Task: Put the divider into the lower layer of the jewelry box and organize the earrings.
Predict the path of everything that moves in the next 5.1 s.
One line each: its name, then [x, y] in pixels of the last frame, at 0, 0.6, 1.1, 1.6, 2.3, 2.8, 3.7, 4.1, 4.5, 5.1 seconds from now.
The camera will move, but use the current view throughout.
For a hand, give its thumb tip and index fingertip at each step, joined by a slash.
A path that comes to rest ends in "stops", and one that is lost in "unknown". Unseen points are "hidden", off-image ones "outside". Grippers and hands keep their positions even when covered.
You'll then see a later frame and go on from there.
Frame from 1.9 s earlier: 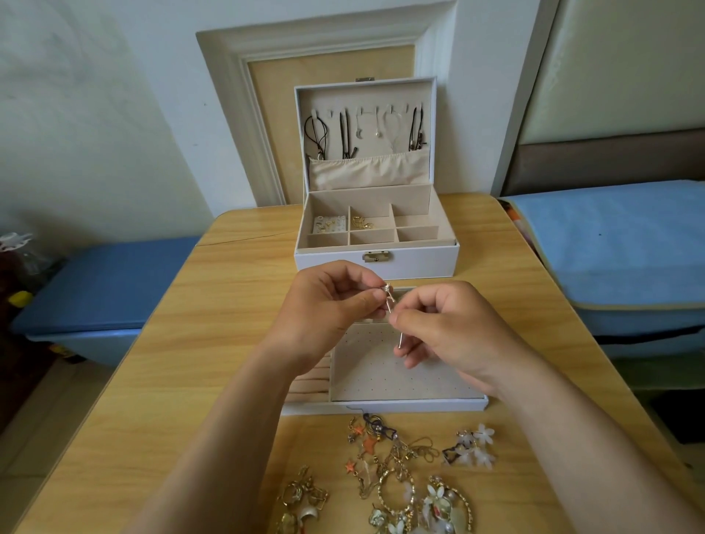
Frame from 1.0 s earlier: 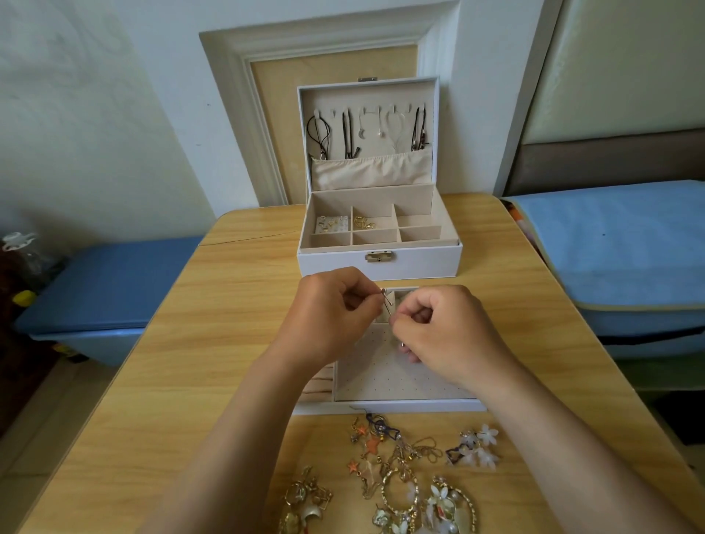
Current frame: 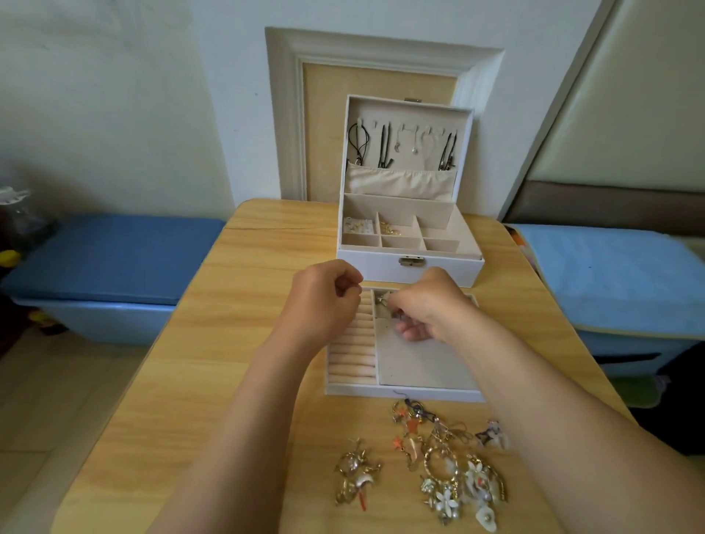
black bow earring: [416, 410] [416, 410] [416, 410] [416, 410] [416, 410] [416, 410] [416, 410] [416, 410] [419, 394] [426, 370]
left hand: [353, 285]/[360, 279] [347, 289]/[356, 284] [347, 287]/[355, 283] [347, 289]/[356, 284] [346, 291]/[357, 287] [349, 298]/[360, 292] [384, 366]/[397, 360] [374, 380]/[385, 377] [379, 380]/[391, 376] [422, 375]/[421, 371]
right hand: [390, 307]/[397, 304] [391, 293]/[392, 292] [390, 292]/[382, 292] [392, 294]/[375, 293] [389, 296]/[374, 298] [396, 294]/[380, 292] [445, 374]/[430, 377] [424, 424]/[439, 421] [439, 393]/[441, 409] [439, 384]/[431, 383]

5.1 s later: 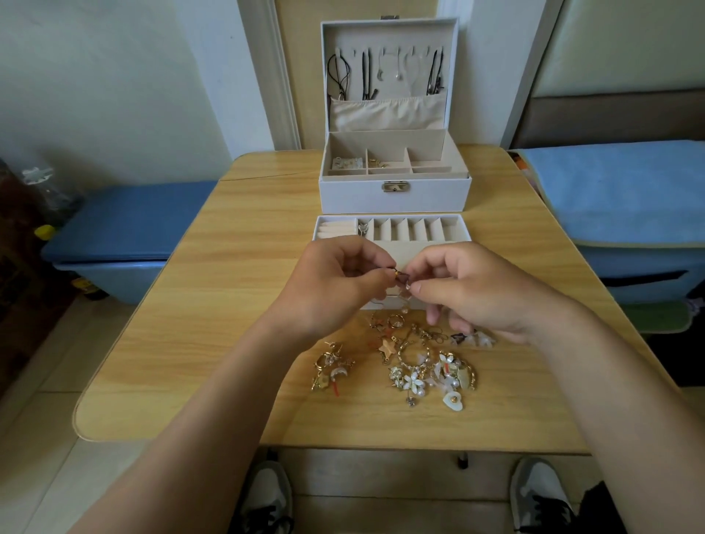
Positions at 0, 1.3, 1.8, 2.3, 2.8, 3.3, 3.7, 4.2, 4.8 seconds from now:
black bow earring: [399, 276] [387, 253] [396, 257] [405, 256] [408, 255] [405, 249] [410, 250] [409, 248] [415, 249]
gold ring drop earring: [407, 285] [426, 266] [420, 275] [425, 281] [428, 274] [422, 270] [417, 277] [416, 267] [446, 265]
left hand: [390, 278]/[388, 274] [370, 257]/[375, 249] [380, 260]/[382, 253] [384, 260]/[389, 253] [397, 269]/[404, 252] [398, 251]/[402, 255] [403, 251]/[408, 256] [402, 252]/[407, 252] [404, 242]/[405, 259]
right hand: [410, 287]/[401, 286] [429, 271]/[409, 259] [432, 279]/[418, 266] [419, 270]/[411, 265] [422, 259]/[410, 266] [428, 270]/[411, 268] [422, 260]/[409, 274] [423, 255]/[415, 267] [434, 250]/[441, 271]

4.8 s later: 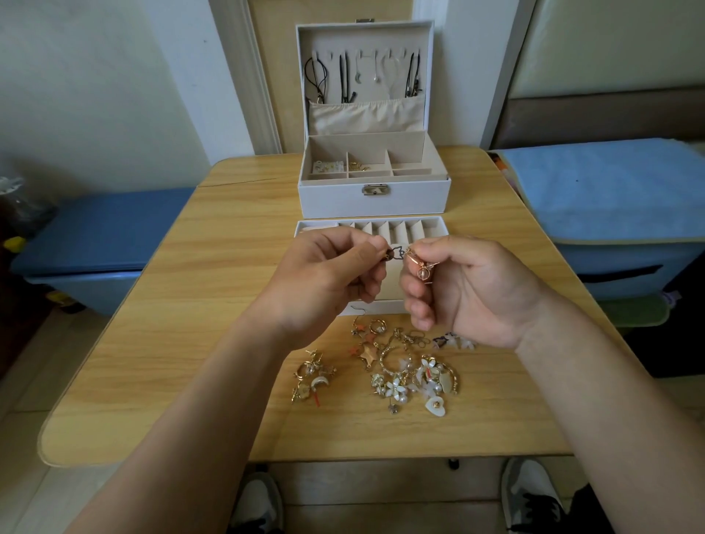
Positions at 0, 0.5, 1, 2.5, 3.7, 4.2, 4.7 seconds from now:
black bow earring: [393, 253] [392, 250] [385, 248] [405, 251] hidden hidden [401, 266]
gold ring drop earring: [423, 270] [424, 257] [431, 251] hidden [425, 324] stops
black bow earring: [441, 341] [441, 341] [441, 341] [441, 341] [448, 337] [450, 336] [447, 326]
left hand: [381, 247]/[383, 264] [379, 245]/[383, 259] [373, 249]/[380, 257] [401, 256]/[399, 260] [415, 290]/[427, 272] [426, 289]/[447, 286] [391, 264]/[413, 255]
right hand: [411, 255]/[418, 275] [420, 247]/[416, 248] [430, 244]/[411, 243] [417, 310]/[414, 300] [456, 329]/[456, 325] [468, 323]/[456, 319] [447, 318]/[448, 329]

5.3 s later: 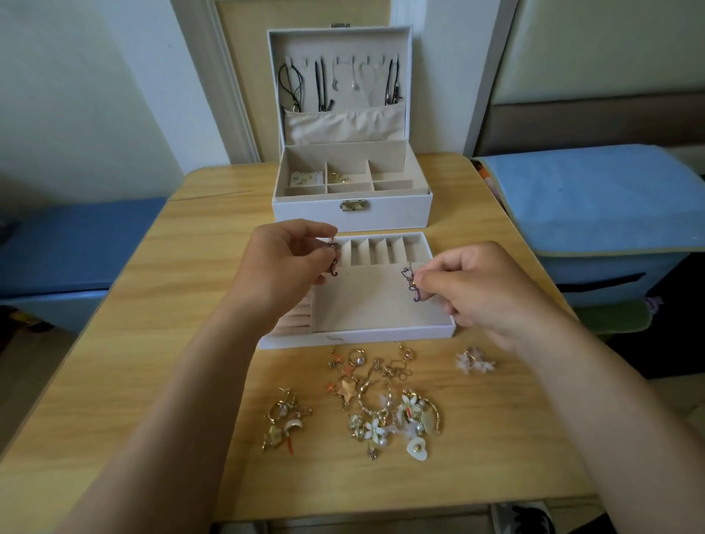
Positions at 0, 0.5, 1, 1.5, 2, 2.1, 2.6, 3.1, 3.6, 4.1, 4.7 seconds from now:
black bow earring: [334, 260] [313, 249] [308, 248] [326, 251] [337, 241] [337, 241] [337, 241] [336, 246] [333, 246] [334, 249] hidden
black bow earring: [412, 283] [350, 252] [336, 257] stops
left hand: [325, 253]/[333, 234] [308, 239]/[310, 230] [304, 240]/[307, 233] [321, 246]/[317, 238] [299, 233]/[299, 225] [299, 233]/[300, 225] stops
right hand: [419, 281]/[415, 289] [356, 242]/[361, 251] [352, 237]/[341, 244] [329, 240]/[325, 237] [353, 230]/[346, 226] [351, 229]/[344, 226] [351, 236]/[346, 230] [348, 241]/[344, 238] [352, 242]/[343, 239] [353, 250]/[337, 242] [354, 253]/[332, 248]

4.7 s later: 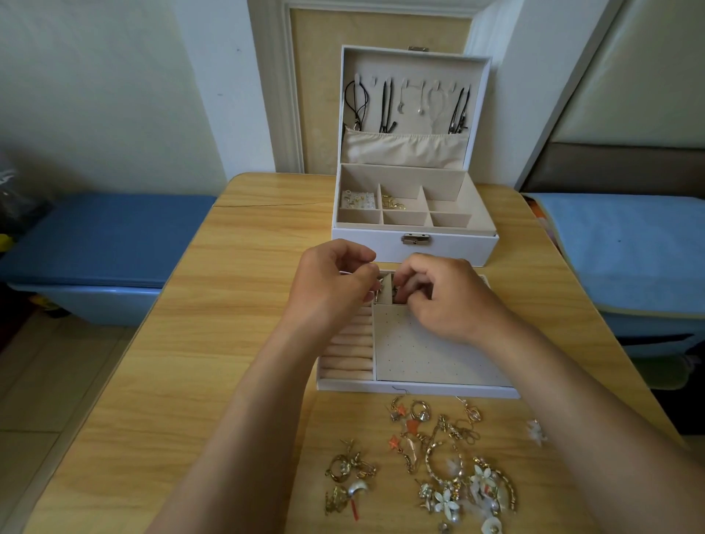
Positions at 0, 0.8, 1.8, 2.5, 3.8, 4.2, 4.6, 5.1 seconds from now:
translucent white flower earring: hidden hidden hidden [540, 428] [431, 366] [414, 404] [410, 416] [428, 389]
translucent white flower earring: hidden hidden hidden hidden [479, 499] [477, 496] [476, 492] [497, 394]
left hand: [370, 268]/[373, 261] [383, 274]/[383, 269] [429, 419]/[443, 409] [454, 406]/[470, 397] [435, 359]/[428, 342] [421, 388]/[410, 382] [418, 405]/[400, 397] [433, 373]/[421, 369]
right hand: [415, 293]/[394, 286] [440, 285]/[417, 273] [518, 418]/[518, 426] [528, 431]/[543, 420] [484, 382]/[486, 380] [466, 525]/[467, 507] [470, 459]/[471, 470] [505, 374]/[518, 382]

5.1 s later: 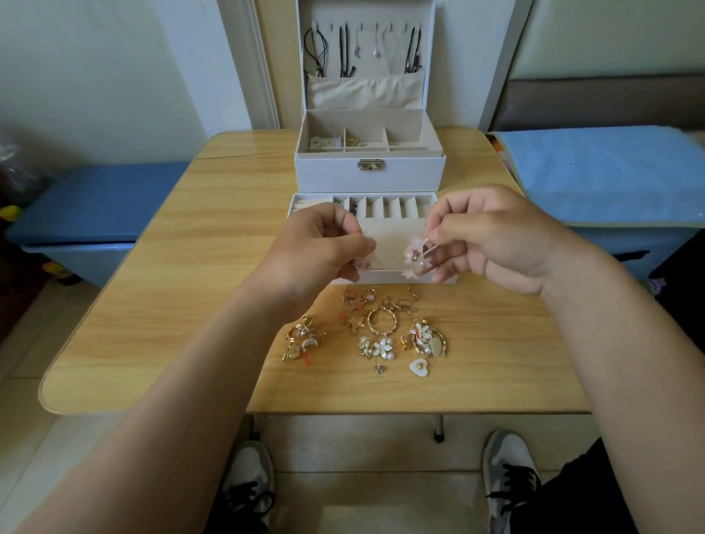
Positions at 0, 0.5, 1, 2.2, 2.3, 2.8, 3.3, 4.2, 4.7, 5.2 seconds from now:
translucent white flower earring: [365, 261] hidden hidden hidden hidden hidden [419, 205] [440, 191] [429, 205] [427, 208]
translucent white flower earring: [416, 253] [438, 193] [428, 199] stops
left hand: [370, 251]/[355, 241] [393, 212]/[387, 208] [390, 202]/[382, 201] [391, 206]/[384, 204] [391, 207]/[384, 204] [396, 202]/[389, 201] [409, 191]/[414, 194] [389, 196]/[397, 190] stops
right hand: [427, 242]/[430, 238] [452, 187]/[448, 188] [433, 185]/[429, 187] [442, 194]/[421, 193] [443, 192]/[422, 188] [444, 190]/[422, 185] [421, 197]/[417, 190] [447, 173]/[443, 181] [434, 192]/[427, 191] [431, 196]/[424, 195]

